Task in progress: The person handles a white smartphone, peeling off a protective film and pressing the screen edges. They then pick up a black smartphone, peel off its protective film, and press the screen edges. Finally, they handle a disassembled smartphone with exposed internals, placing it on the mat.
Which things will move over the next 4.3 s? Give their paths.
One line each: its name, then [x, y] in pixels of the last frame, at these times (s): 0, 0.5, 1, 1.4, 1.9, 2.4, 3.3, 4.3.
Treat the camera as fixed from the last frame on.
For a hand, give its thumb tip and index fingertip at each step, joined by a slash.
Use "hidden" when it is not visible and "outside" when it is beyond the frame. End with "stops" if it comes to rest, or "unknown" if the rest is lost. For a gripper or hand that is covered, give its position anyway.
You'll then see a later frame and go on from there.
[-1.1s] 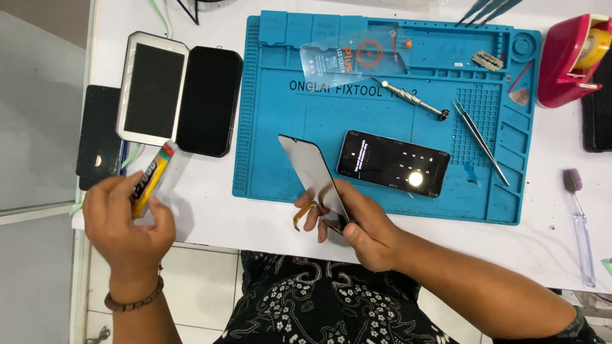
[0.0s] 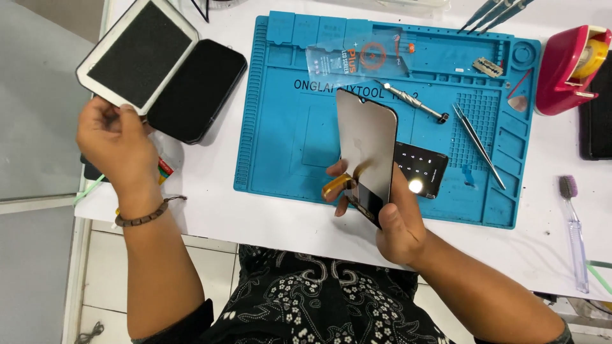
phone screen panel with orange flex cable: [366, 153] [387, 122] [234, 180] [265, 160] [271, 162] hidden hidden hidden
black hinged foam-lined box: [163, 75] [218, 106] [260, 118] [261, 121] [262, 122] [276, 154] [292, 163] [263, 200]
left hand: [121, 108]/[124, 109] [170, 126]/[171, 114] [218, 132]/[224, 129] [218, 131]/[224, 121] [241, 156]/[214, 106] [229, 173]/[239, 148] [273, 200]/[264, 153] [243, 173]/[224, 153]
right hand: [387, 208]/[354, 161] [367, 204]/[353, 178] [272, 191]/[242, 151] [304, 180]/[280, 140] [305, 165]/[293, 146] [330, 173]/[342, 177] [304, 189]/[292, 161] [298, 221]/[303, 200]

